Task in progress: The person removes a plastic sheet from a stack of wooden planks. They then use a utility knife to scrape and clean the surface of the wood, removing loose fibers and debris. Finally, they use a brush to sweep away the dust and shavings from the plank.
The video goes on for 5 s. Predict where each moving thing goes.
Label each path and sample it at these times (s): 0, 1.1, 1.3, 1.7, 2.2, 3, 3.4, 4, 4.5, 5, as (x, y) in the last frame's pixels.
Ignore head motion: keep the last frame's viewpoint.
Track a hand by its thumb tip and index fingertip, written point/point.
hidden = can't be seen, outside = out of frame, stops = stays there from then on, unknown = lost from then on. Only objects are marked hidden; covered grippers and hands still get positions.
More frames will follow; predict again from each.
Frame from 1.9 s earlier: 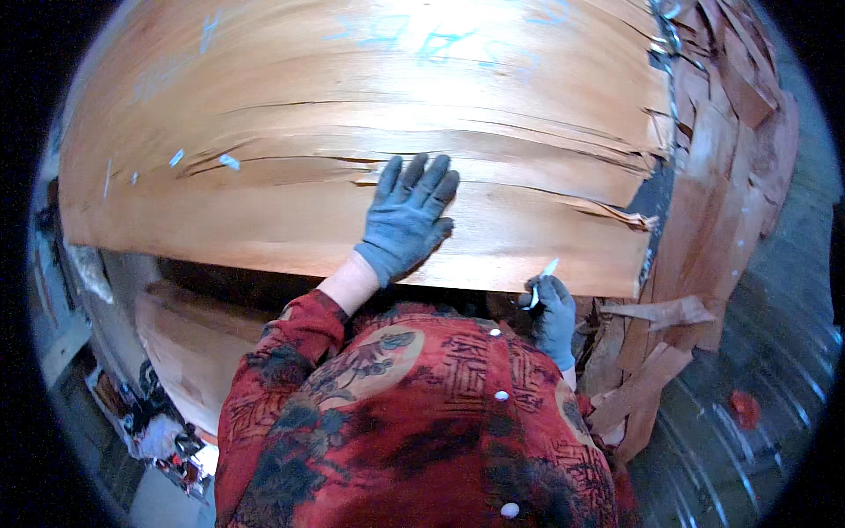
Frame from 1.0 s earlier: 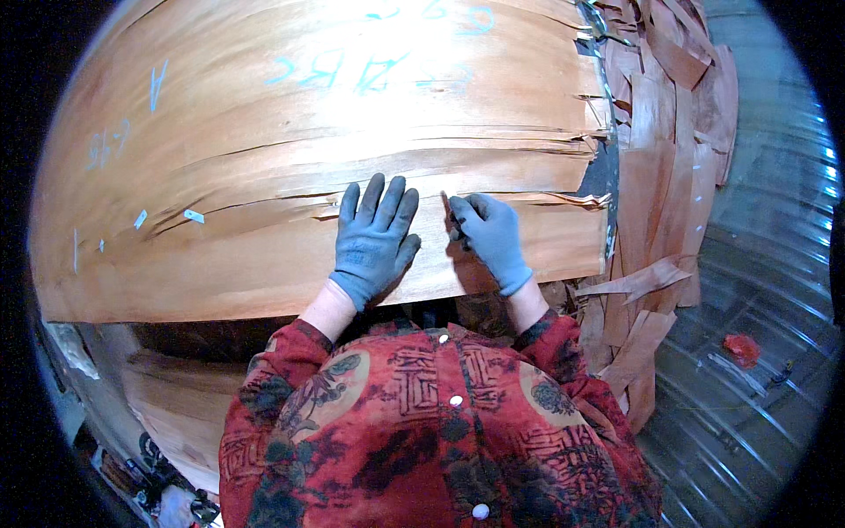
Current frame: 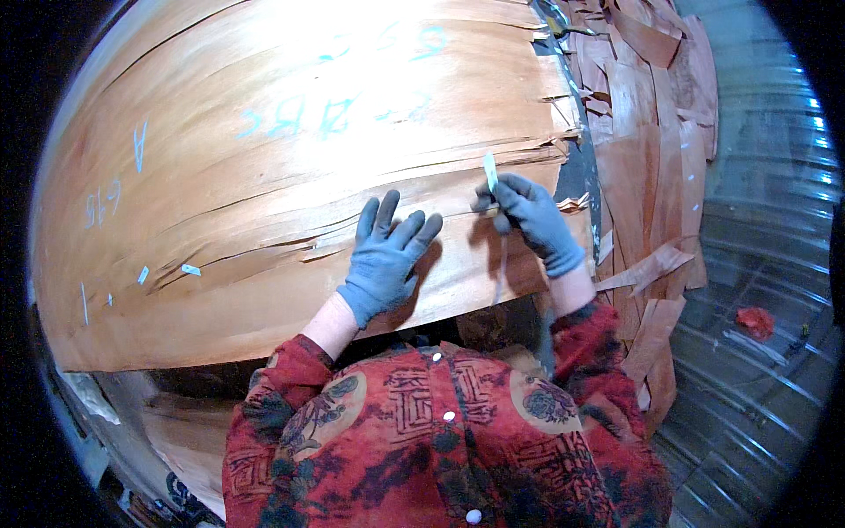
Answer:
white paper tape strip: (494, 185) (456, 190) (455, 196) (431, 254) (521, 261) (500, 234) (488, 268) (385, 245) (265, 205) (288, 248)
left hand: (417, 260)/(433, 214) (426, 176)/(435, 139) (455, 173)/(429, 121) (451, 170)/(430, 120) (470, 219)/(470, 169) (478, 221)/(500, 201) (501, 221)/(510, 206) (256, 206)/(236, 173) (262, 210)/(223, 181) (258, 218)/(272, 188)
right hand: (498, 183)/(485, 190) (460, 199)/(461, 223) (459, 198)/(456, 223) (434, 266)/(436, 271) (541, 214)/(528, 218) (499, 212)/(503, 236) (489, 278)/(482, 289) (389, 269)/(379, 277) (267, 193)/(268, 209) (301, 260)/(299, 277)

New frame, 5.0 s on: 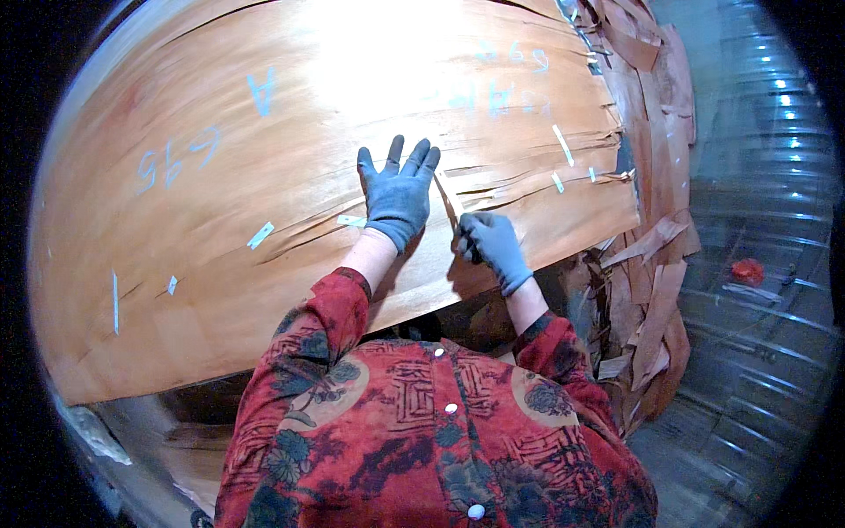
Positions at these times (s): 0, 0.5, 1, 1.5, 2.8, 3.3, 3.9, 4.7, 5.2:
white paper tape strip: (449, 205) (460, 228) (499, 176) (499, 194) (479, 245) (240, 217) (252, 205) (239, 214) (239, 214)
left hand: (418, 177)/(435, 151) (458, 212)/(427, 146) (445, 183)/(439, 125) (452, 170)/(472, 137) (401, 198)/(364, 150) (249, 231)/(213, 215) (253, 228)/(232, 211) (222, 222)/(193, 204) (398, 180)/(369, 138)
right hand: (464, 214)/(458, 231) (459, 230)/(459, 250) (483, 145)/(473, 161) (498, 194)/(496, 214) (466, 226)/(464, 234) (254, 211)/(273, 203) (280, 180)/(294, 163) (349, 187)/(357, 133) (454, 156)/(476, 122)

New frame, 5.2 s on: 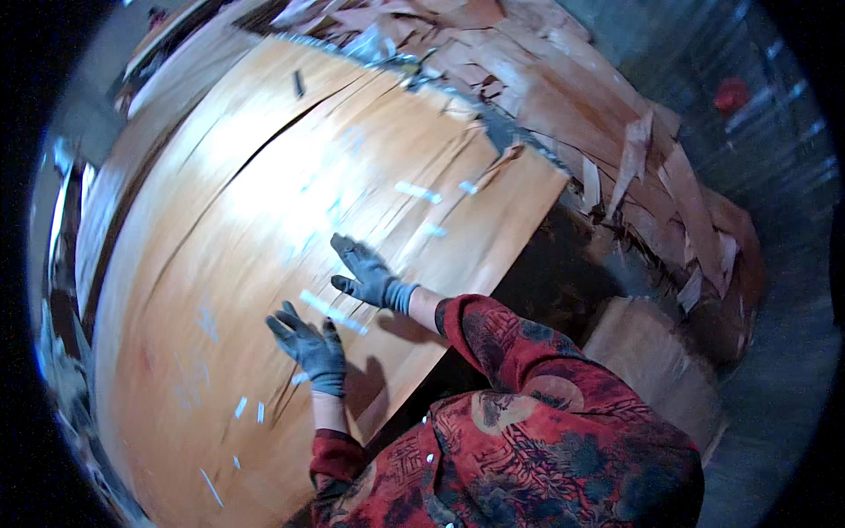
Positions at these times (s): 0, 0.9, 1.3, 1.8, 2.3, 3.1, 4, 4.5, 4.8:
black utility knife: (298, 83) (298, 83) (298, 83) (298, 83) (286, 92) (412, 68) (640, 153) (623, 134) (628, 110)
tapered reddish veneer piece: (632, 158) (632, 158) (632, 158) hidden hidden hidden (624, 142) (610, 133) (612, 97)
left hand: (314, 329)/(271, 320) (412, 183)/(375, 173) (441, 186)/(409, 168) (448, 176)/(413, 173) (460, 175)/(426, 180) (441, 189)/(409, 187) (550, 176)/(524, 157) (607, 238)/(586, 217) (609, 222)/(593, 200)
right hand: (327, 289)/(330, 244) (604, 242)/(602, 238) (606, 175)/(601, 173) (501, 91)/(491, 91) (304, 90)/(284, 90) (417, 73)/(406, 68) (632, 151)/(635, 154) (617, 135)/(617, 137) (620, 113)/(618, 105)

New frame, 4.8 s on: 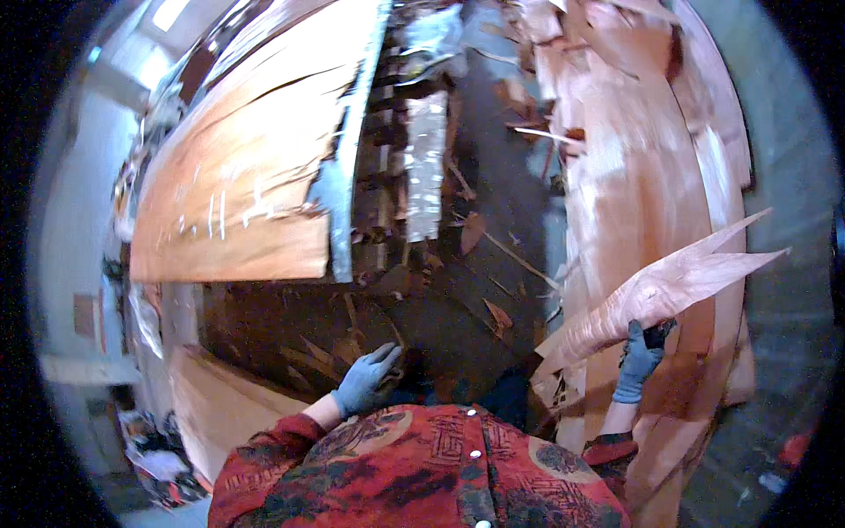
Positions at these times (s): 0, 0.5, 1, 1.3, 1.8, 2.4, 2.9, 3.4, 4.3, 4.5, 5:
black utility knife: (657, 334) (311, 242) (281, 231) (319, 238) (342, 197) (348, 206) (368, 165) (369, 164) (365, 203) (364, 240) (368, 219)
tapered reddish veneer piece: (654, 293) (189, 143) (252, 152) (285, 191) (282, 187) (276, 183) (273, 181) (273, 181) (273, 181) (273, 181) (283, 188)
left hand: (396, 386)/(402, 353) (333, 362)/(353, 323) (232, 196)/(244, 182) (255, 197)/(258, 202) (270, 198)/(276, 205) (352, 182)/(356, 154) unknown
right hand: (638, 324)/(659, 313) (341, 169)/(375, 153) (306, 192)/(300, 199) (334, 218)/(327, 226) (357, 183)/(359, 192) (363, 193)/(369, 199) (374, 169)/(388, 170) (379, 172)/(390, 172) (374, 219)/(383, 216) (372, 255)/(381, 252) (366, 229)/(385, 214)

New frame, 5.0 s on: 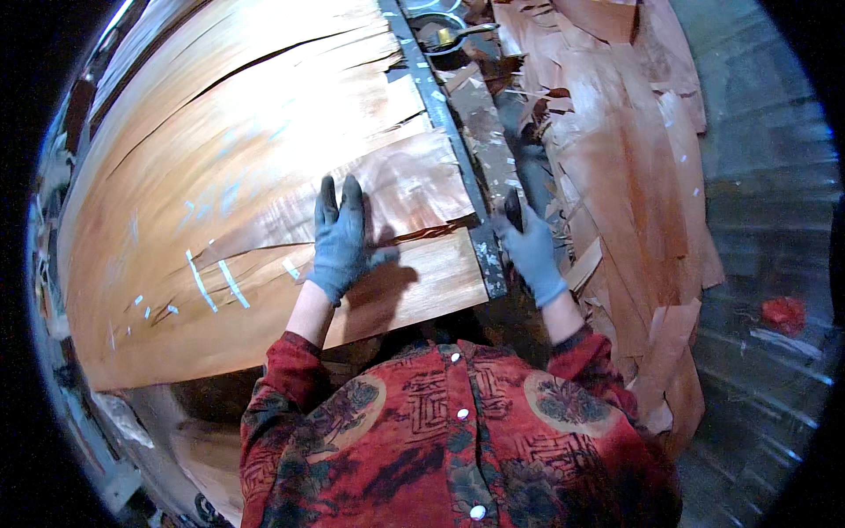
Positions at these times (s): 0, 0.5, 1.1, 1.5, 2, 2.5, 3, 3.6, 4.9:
black utility knife: (515, 218) (454, 112) (546, 219) (526, 221) (507, 200) (417, 183) (392, 205) (360, 223) (410, 248)
tapered reddish veneer piece: (370, 198) (355, 205) (367, 215) (366, 210) (360, 218) (350, 224) (353, 233) stops
left hand: (394, 241)/(353, 176) (348, 228)/(349, 198) (366, 242)/(363, 219) (367, 243)/(363, 221) (361, 247)/(369, 222) (370, 260)/(363, 220) (348, 229)/(318, 198) (347, 224)/(311, 197) (356, 218)/(310, 203)
right hand: (495, 227)/(503, 206) (425, 129)/(431, 124) (529, 216)/(528, 215) (509, 219)/(508, 219) (491, 201)/(487, 206) (407, 184)/(408, 195) (389, 212)/(400, 212) (368, 230)/(376, 225) (430, 253)/(431, 245)

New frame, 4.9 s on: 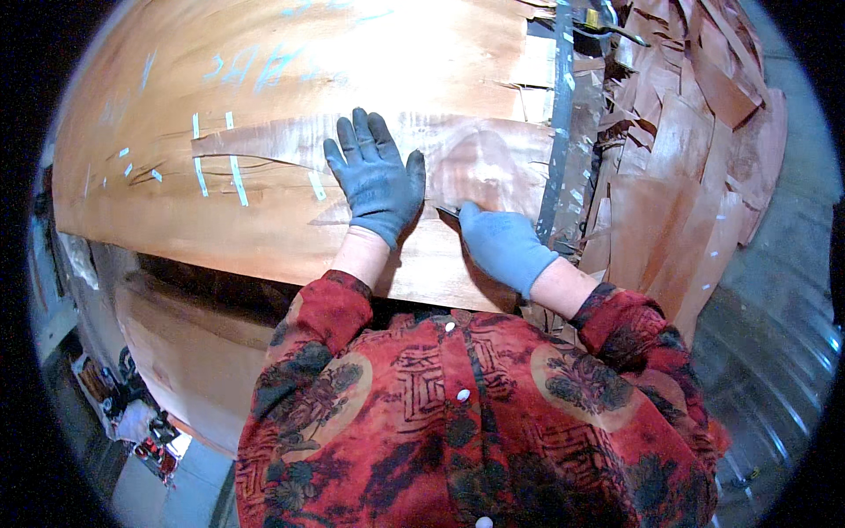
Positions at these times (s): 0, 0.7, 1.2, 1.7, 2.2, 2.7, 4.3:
black utility knife: (456, 214) (523, 224) (579, 212) (449, 129) (445, 128) (497, 127) (474, 150)
left hand: (414, 155)/(368, 115) (408, 152)/(364, 114) (414, 152)/(367, 116) (416, 165)/(328, 118) (414, 166)/(333, 115) (414, 172)/(332, 117) (304, 136)/(297, 87)
right hand: (474, 230)/(478, 222) (544, 237)/(543, 228) (583, 226)/(583, 213) (446, 138)/(457, 135) (422, 136)/(424, 132) (489, 135)/(487, 124) (465, 170)/(477, 148)

